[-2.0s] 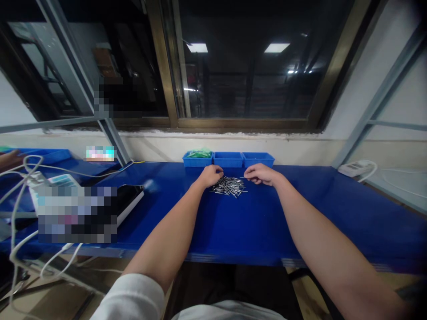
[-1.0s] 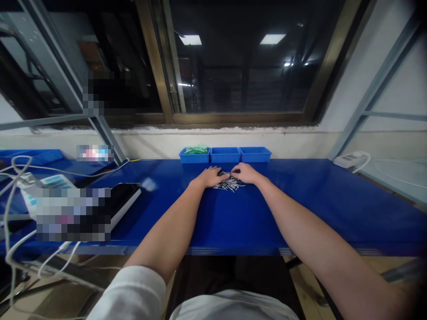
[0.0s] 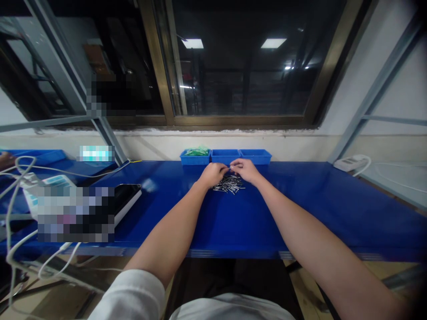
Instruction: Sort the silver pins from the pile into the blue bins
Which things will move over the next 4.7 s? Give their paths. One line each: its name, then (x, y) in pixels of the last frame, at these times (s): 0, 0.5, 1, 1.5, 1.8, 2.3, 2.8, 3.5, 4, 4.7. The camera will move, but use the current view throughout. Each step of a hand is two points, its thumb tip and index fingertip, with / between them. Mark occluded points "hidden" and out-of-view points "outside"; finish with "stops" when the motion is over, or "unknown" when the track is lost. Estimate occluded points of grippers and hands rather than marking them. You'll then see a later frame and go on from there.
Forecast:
silver pin: hidden hidden hidden hidden hidden (228, 168) (227, 168) (247, 174) hidden hidden
left hand: (228, 169)/(228, 172) (215, 159)/(214, 159) (222, 168)/(218, 165) (229, 177)/(224, 173) (229, 173)/(229, 169) (226, 169)/(227, 171) (224, 168)/(225, 172) (220, 164)/(221, 164) (228, 175)/(221, 169) (229, 176)/(223, 173)
right hand: (231, 167)/(230, 167) (238, 163)/(239, 168) (243, 166)/(243, 160) (231, 177)/(232, 178) (231, 171)/(231, 173) (230, 170)/(230, 170) (230, 167)/(231, 167) (259, 148)/(252, 149) (237, 176)/(237, 172) (237, 177)/(235, 178)

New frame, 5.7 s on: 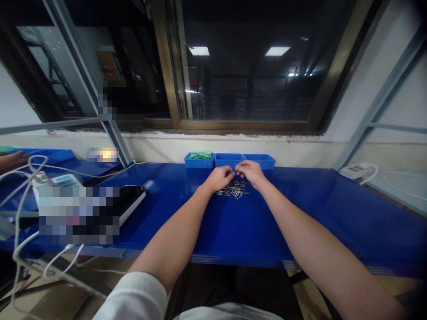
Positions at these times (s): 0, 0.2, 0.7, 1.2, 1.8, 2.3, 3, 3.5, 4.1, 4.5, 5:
left hand: (235, 174)/(235, 175) (236, 172)/(234, 176) (234, 175)/(232, 178) (234, 175)/(232, 176) (219, 171)/(220, 167) (231, 180)/(224, 174) (234, 175)/(234, 177) (237, 176)/(235, 177) (236, 172)/(234, 176) (234, 174)/(233, 177) (225, 170)/(224, 169)
right hand: (235, 167)/(238, 167) (234, 169)/(237, 168) (236, 172)/(235, 173) (237, 170)/(237, 173) (242, 167)/(240, 159) (239, 182)/(240, 184) (234, 171)/(234, 173) (236, 167)/(234, 169) (234, 168)/(236, 169) (236, 170)/(236, 172) (244, 169)/(243, 171)

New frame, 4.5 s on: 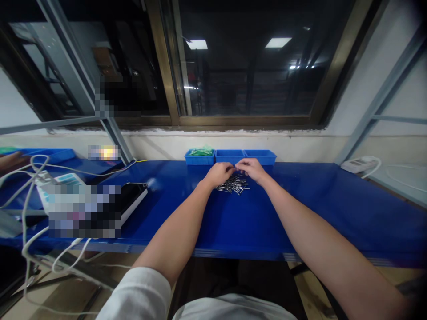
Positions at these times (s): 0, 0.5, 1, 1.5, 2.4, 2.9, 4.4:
silver pin: hidden hidden hidden hidden (232, 167) (246, 155) hidden
left hand: (235, 170)/(234, 173) (225, 166)/(225, 165) (222, 167)/(224, 165) (225, 171)/(224, 168) (230, 166)/(230, 174) (227, 164)/(227, 167) (233, 172)/(234, 172)
right hand: (236, 166)/(237, 168) (245, 165)/(243, 167) (245, 155)/(243, 163) (240, 175)/(240, 174) (236, 168)/(237, 167) (247, 161)/(246, 160) (236, 168)/(238, 175)

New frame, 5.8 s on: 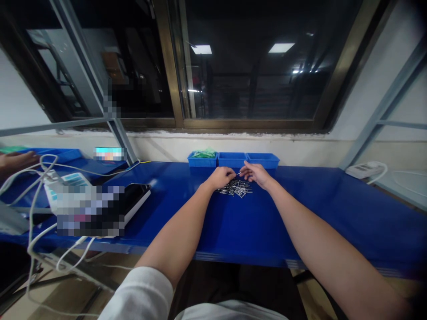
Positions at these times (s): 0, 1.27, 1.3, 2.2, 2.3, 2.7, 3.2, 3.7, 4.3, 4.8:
left hand: (235, 175)/(237, 177) (236, 180)/(231, 171) (237, 184)/(231, 172) (240, 181)/(236, 173) (237, 177)/(236, 176) (233, 173)/(232, 175) (232, 168)/(232, 171) (230, 170)/(229, 170) (241, 194)/(236, 176) (243, 190)/(236, 176)
right hand: (244, 162)/(241, 171) (247, 170)/(248, 170) (243, 175)/(245, 172) (241, 174)/(240, 174) (241, 171)/(240, 172) (237, 168)/(239, 173) (247, 159)/(246, 172) (267, 154)/(260, 156) (240, 180)/(239, 181) (240, 178)/(240, 180)

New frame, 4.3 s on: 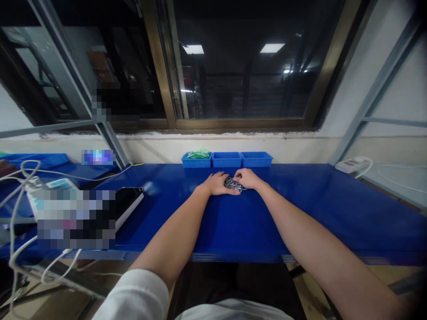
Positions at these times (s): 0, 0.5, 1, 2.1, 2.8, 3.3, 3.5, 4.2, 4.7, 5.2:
silver pin: hidden hidden hidden (231, 172) (257, 184) hidden hidden hidden hidden hidden
silver pin: hidden hidden hidden hidden hidden hidden hidden hidden (232, 174) (242, 177)
left hand: (236, 193)/(230, 175) (238, 189)/(231, 176) (239, 177)/(234, 173) (227, 172)/(228, 175) (226, 171)/(222, 165) (227, 174)/(224, 170) (228, 175)/(225, 170) (231, 175)/(232, 177) (231, 176)/(230, 179) (227, 171)/(226, 168)
right hand: (234, 179)/(234, 180) (235, 177)/(235, 180) (233, 171)/(232, 169) (232, 169)/(233, 172) (260, 155)/(256, 158) (253, 188)/(256, 187) (251, 184)/(255, 181) (233, 174)/(230, 174) (232, 171)/(232, 171) (241, 158)/(242, 173)

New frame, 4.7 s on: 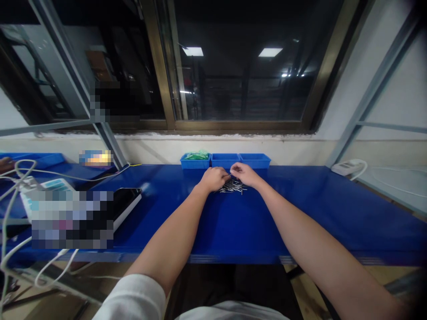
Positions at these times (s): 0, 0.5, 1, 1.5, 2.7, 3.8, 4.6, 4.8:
silver pin: (231, 175) (241, 178) hidden hidden hidden hidden hidden hidden
left hand: (230, 177)/(229, 180) (225, 173)/(225, 170) (228, 181)/(222, 171) (234, 193)/(230, 176) (226, 173)/(226, 170) (219, 176)/(223, 171) (223, 178)/(227, 167) (223, 178)/(227, 168)
right hand: (231, 173)/(231, 173) (239, 159)/(240, 174) (238, 166)/(237, 168) (234, 177)/(231, 177) (235, 168)/(237, 174) (245, 176)/(237, 171) (246, 177)/(245, 178) (241, 170)/(236, 168)

